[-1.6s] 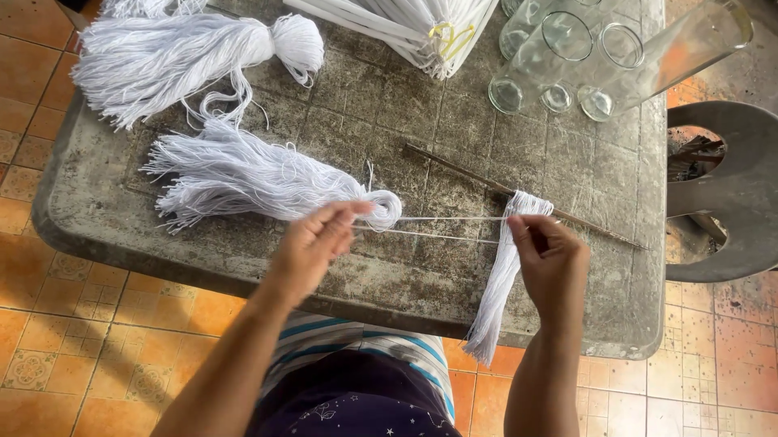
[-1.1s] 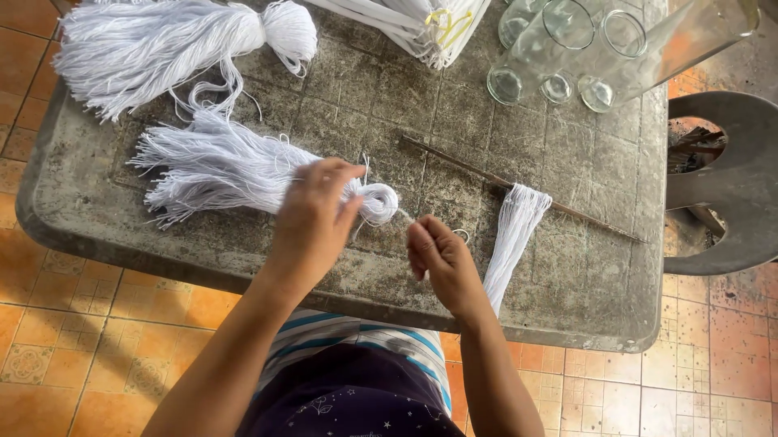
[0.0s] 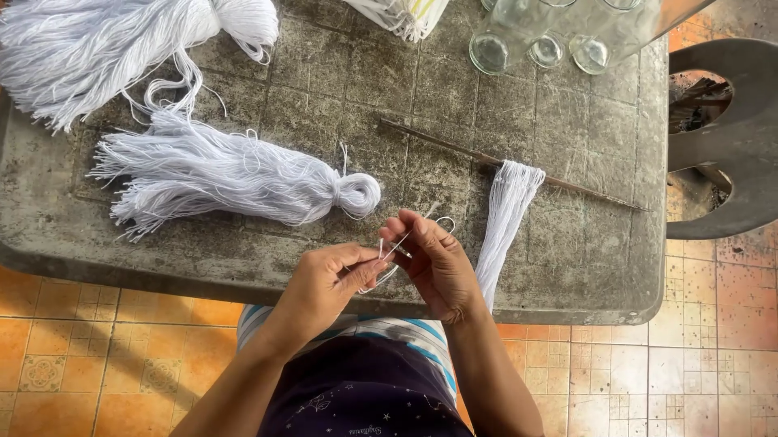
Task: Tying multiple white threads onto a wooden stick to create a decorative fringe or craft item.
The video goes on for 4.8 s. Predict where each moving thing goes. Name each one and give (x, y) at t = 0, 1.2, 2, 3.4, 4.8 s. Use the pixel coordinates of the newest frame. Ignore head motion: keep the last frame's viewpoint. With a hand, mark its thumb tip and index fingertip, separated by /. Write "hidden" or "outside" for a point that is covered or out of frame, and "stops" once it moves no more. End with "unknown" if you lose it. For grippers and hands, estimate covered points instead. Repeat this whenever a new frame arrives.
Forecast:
white thread: (396, 246) (402, 243) (404, 238) (379, 229) (373, 228)
left hand: (381, 259)/(388, 266) (386, 239)/(395, 260) (343, 240)/(349, 270) (352, 244)/(355, 231) (352, 254)/(343, 215)
right hand: (418, 224)/(399, 215) (395, 249)/(376, 231) (504, 206)/(495, 206) (376, 263)/(393, 212) (400, 244)/(400, 242)

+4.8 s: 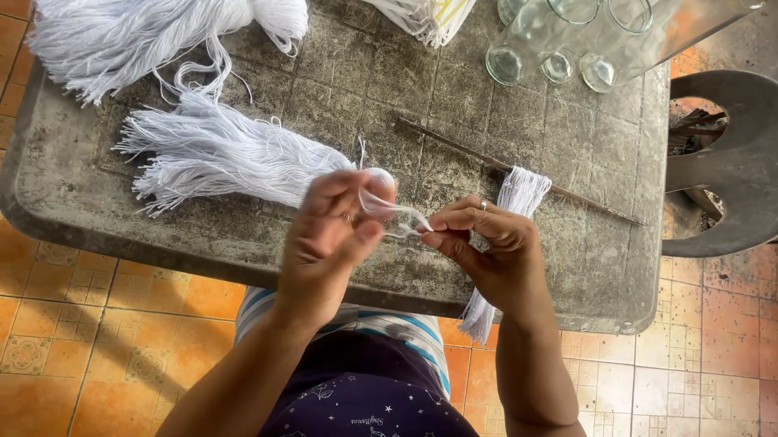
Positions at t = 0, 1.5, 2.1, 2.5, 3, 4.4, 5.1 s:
white thread: (404, 211) (376, 253) (415, 245) (423, 236) (420, 238) (396, 243) (433, 230)
left hand: (385, 233)/(379, 196) (367, 251)/(359, 255) (367, 226)/(373, 227) (406, 280)/(424, 277) (359, 216)/(364, 220) (423, 280)/(421, 299) (421, 239)/(425, 235)
right hand: (426, 230)/(427, 228) (374, 257)/(369, 252) (393, 251)/(383, 259) (435, 245)/(422, 241) (493, 232)/(483, 223) (433, 224)/(434, 223) (425, 241)/(430, 238)

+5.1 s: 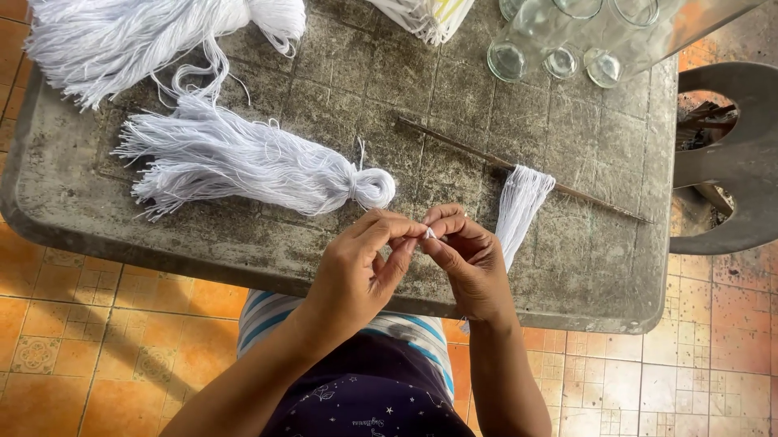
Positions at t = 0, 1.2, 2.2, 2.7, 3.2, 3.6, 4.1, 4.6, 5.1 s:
white thread: (429, 233) (407, 235) (409, 245) (391, 253) (409, 251) (405, 256) (400, 259) (402, 262) (432, 261)
left hand: (417, 243)/(420, 239) (384, 218)/(382, 224) (412, 242)/(409, 244) (390, 237)/(394, 241) (405, 273)/(398, 273) (400, 233)/(398, 238) (393, 232)/(391, 240) (399, 235)/(405, 229) (382, 270)/(379, 279)
right hand: (422, 244)/(427, 240) (417, 243)/(417, 240) (421, 231)/(409, 229) (420, 234)/(412, 246) (435, 232)/(424, 236) (425, 239)/(415, 241) (402, 239)/(399, 236) (413, 249)/(403, 274) (489, 195)/(478, 196)

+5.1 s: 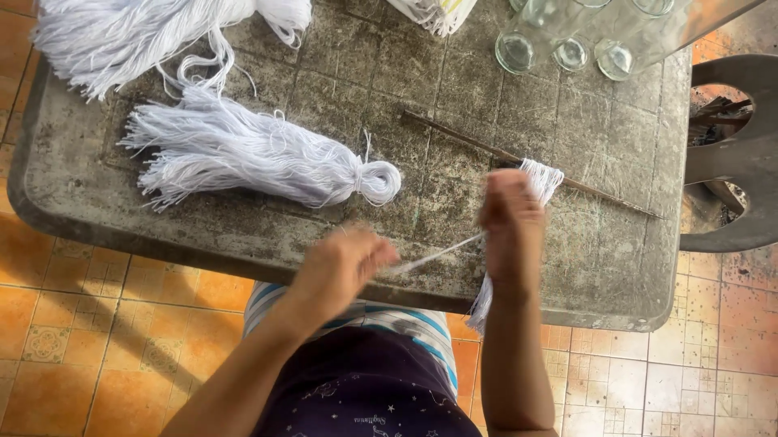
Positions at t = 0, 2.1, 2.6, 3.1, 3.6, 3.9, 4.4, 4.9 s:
white thread: (440, 252) (509, 262) (481, 266) (388, 221) (412, 234) (424, 239) (424, 239) (457, 227)
white thread: hidden (395, 309) (417, 224) (356, 228) (368, 234) (384, 236) (381, 233) (410, 233)
left hand: (390, 261)/(387, 271) (382, 213)/(427, 190) (327, 218)/(336, 209) (332, 234)/(325, 230) (345, 217)/(345, 218) (382, 237)/(376, 234) (374, 224)/(375, 234) (392, 246)/(405, 231)
right hand: (498, 186)/(487, 188) (436, 264)/(444, 262) (519, 211)/(522, 212) (358, 246)/(359, 222) (362, 245)/(362, 238) (375, 245)/(376, 243) (377, 247)/(379, 244) (424, 215)/(418, 216)

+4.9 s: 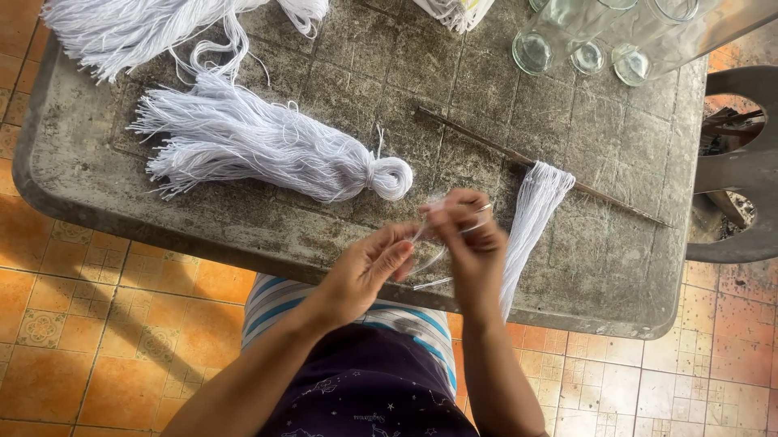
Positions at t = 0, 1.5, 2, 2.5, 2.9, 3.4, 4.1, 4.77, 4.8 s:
white thread: (472, 227) (463, 213) (487, 233) (482, 208) (476, 217) (478, 215) (462, 209) (468, 220) (468, 220)
white thread: (423, 231) (421, 226) (385, 242) (404, 221) (437, 222) (438, 226) (428, 224) (413, 218) (414, 217)
left hand: (405, 244)/(417, 228) (406, 208)/(406, 205) (410, 237)/(419, 230) (426, 252)/(425, 260) (430, 213)/(429, 214) (438, 224)/(450, 209) (422, 219)/(420, 220) (400, 206)/(394, 185) (399, 207)/(395, 186)
right hand: (438, 213)/(432, 214) (406, 226)/(415, 199) (424, 244)/(421, 238) (443, 213)/(441, 212) (436, 221)/(438, 224) (454, 218)/(447, 227) (442, 210)/(428, 218) (432, 223)/(423, 220) (432, 223)/(424, 221)

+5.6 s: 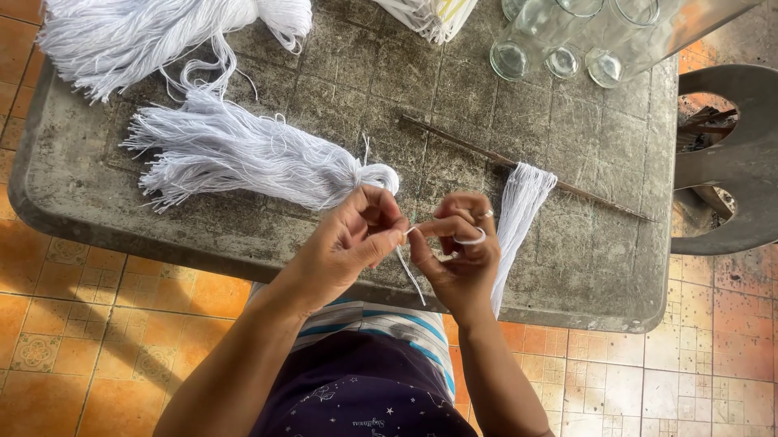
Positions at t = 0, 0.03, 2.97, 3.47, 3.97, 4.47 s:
white thread: (472, 239) (475, 243) (389, 416) (409, 269) (418, 277) (426, 286)
white thread: (410, 231) (412, 231) (389, 416) (409, 269) (418, 277) (426, 286)
white thread: hidden hidden hidden (381, 188) (411, 199) (399, 270)
left hand: (398, 238)/(401, 219) (399, 241)/(402, 222) (354, 197)/(359, 195) (366, 191)/(367, 190) (362, 183)/(370, 183) (394, 209)/(436, 214)
right hand: (408, 230)/(417, 230) (411, 229)/(418, 230) (518, 343)/(505, 368) (385, 202)/(386, 189) (437, 204)/(431, 214) (403, 211)/(414, 215)

